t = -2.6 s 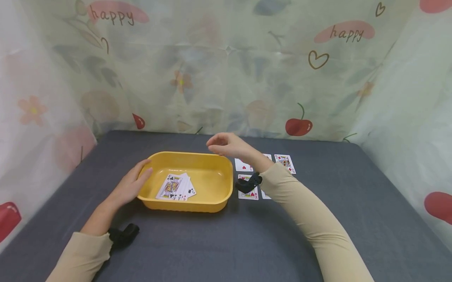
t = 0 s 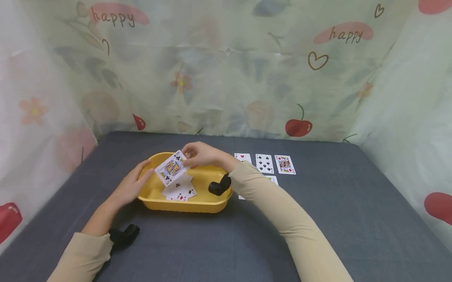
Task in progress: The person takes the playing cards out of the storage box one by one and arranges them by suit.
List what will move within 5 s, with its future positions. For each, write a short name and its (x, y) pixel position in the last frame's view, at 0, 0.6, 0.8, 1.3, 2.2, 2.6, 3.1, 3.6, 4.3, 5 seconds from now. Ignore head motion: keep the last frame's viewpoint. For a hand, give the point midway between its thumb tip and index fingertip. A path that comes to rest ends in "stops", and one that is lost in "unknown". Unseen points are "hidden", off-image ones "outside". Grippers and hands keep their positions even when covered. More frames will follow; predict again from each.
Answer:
king of clubs card: (172, 168) (223, 155) (238, 153) (270, 153) (307, 160) (308, 163) (304, 166) stops
right hand: (184, 160) (230, 142) (243, 139) (272, 140) (308, 150) (307, 153) (306, 152) (268, 143) (210, 146) (183, 166)

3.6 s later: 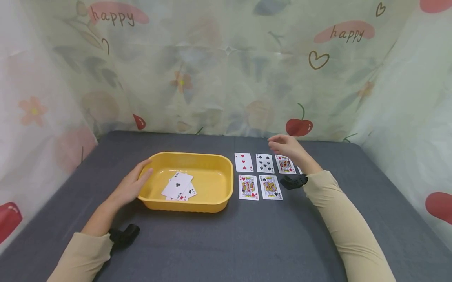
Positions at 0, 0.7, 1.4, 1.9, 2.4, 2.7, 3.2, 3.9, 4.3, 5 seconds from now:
ace of clubs card: (178, 185) (178, 185) (178, 185) (177, 185) (176, 190) (174, 188) (191, 172) (237, 157) (265, 161) (313, 180)
right hand: (268, 142) (210, 146) (183, 166) (181, 175) (182, 181) (183, 177) (194, 158) (240, 144) (265, 148) (306, 165)

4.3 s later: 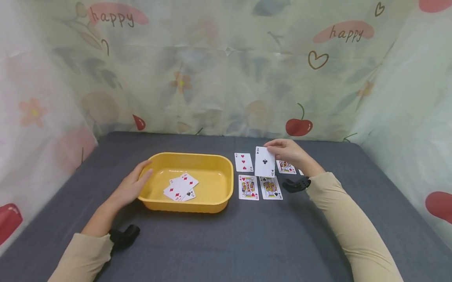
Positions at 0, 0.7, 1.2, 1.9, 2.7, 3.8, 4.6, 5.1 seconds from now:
ace of clubs card: (265, 161) (313, 179) (317, 186) stops
right hand: (264, 148) (306, 165) (309, 172) (312, 171) (269, 153) (185, 170) (180, 183) (183, 185)

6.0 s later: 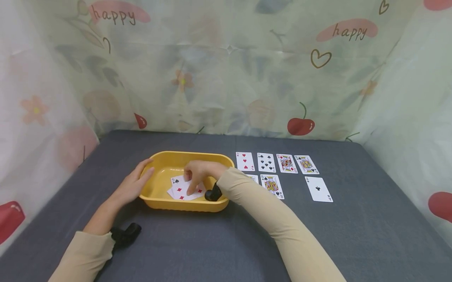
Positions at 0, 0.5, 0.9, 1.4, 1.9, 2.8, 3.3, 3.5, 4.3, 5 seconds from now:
four of diamonds card: (186, 190) (193, 175) (212, 160) (254, 158) (287, 170) (296, 187) stops
right hand: (190, 185) (194, 167) (213, 152) (254, 149) (286, 159) (296, 175) (266, 162) (246, 159) (194, 163) (183, 171)

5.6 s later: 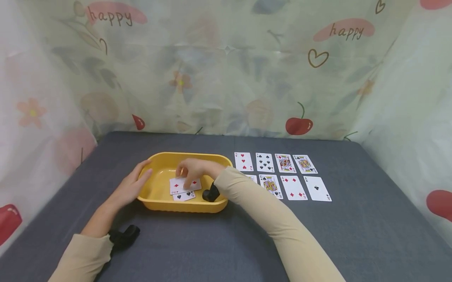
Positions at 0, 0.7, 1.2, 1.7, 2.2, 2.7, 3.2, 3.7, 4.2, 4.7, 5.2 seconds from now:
two of diamonds card: (185, 185) (189, 187) (193, 172) (216, 159) (254, 166) (289, 189) (305, 214) (306, 221) stops
right hand: (183, 181) (187, 177) (194, 159) (219, 146) (258, 152) (288, 173) (303, 196) (302, 198) (269, 175) (219, 160) (191, 163)

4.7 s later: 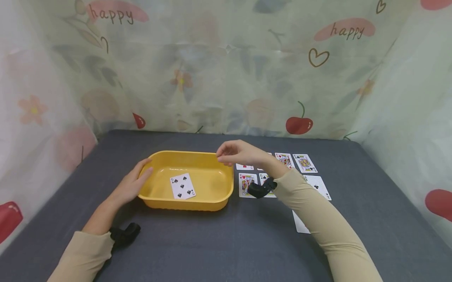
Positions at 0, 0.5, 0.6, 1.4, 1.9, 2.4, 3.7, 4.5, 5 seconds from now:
five of spades card: (182, 186) (182, 186) (182, 186) (182, 186) (184, 188) (185, 184) (240, 166) (275, 199) (280, 212)
right hand: (219, 159) (191, 162) (187, 163) (179, 177) (183, 183) (186, 171) (243, 150) (271, 181) (274, 192)

